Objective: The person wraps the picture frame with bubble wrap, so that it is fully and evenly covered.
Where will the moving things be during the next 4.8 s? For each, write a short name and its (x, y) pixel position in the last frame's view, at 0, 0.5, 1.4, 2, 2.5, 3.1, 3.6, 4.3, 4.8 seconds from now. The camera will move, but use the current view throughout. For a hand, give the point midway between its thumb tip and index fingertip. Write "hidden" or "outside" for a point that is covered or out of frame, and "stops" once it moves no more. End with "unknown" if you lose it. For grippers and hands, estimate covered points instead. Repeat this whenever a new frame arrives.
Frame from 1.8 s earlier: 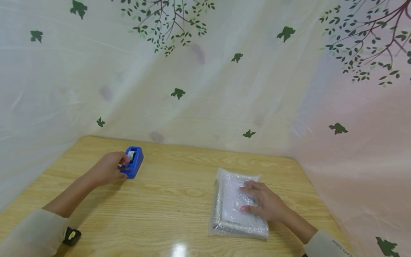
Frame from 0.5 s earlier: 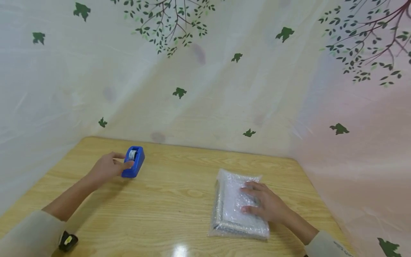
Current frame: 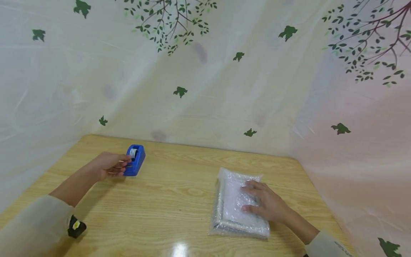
left hand: (133, 160) (131, 160) (129, 161) (123, 168) (130, 168) (125, 175) (124, 181) (124, 175) (124, 174)

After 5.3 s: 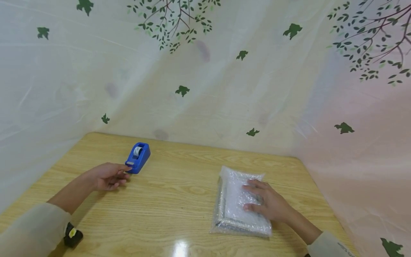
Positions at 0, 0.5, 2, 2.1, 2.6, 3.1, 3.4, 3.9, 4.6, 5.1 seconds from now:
strip of clear tape: hidden hidden (167, 169) (170, 168) (180, 169) (187, 169) (191, 168) (197, 166) (212, 174) (227, 179)
left hand: (132, 172) (130, 174) (168, 175) (169, 175) (180, 174) (187, 177) (190, 177) (197, 175) (212, 174) (226, 180)

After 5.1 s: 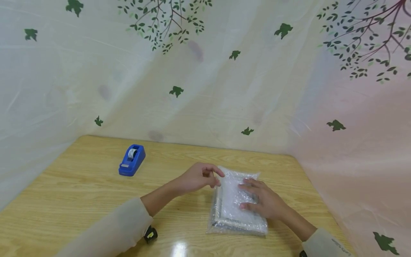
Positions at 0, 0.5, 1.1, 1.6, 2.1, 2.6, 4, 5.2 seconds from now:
strip of clear tape: (222, 178) (239, 184) (245, 179) (242, 180) (241, 186) (240, 187) (234, 183) (232, 182)
left hand: (222, 180) (238, 191) (246, 192) (241, 192) (237, 195) (237, 196) (230, 185) (230, 183)

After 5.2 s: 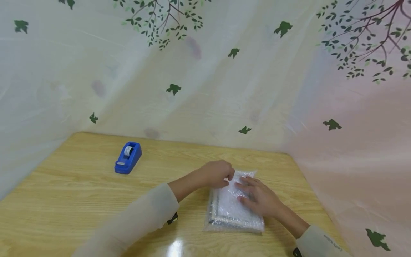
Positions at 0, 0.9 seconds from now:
left hand: (227, 181) (229, 200)

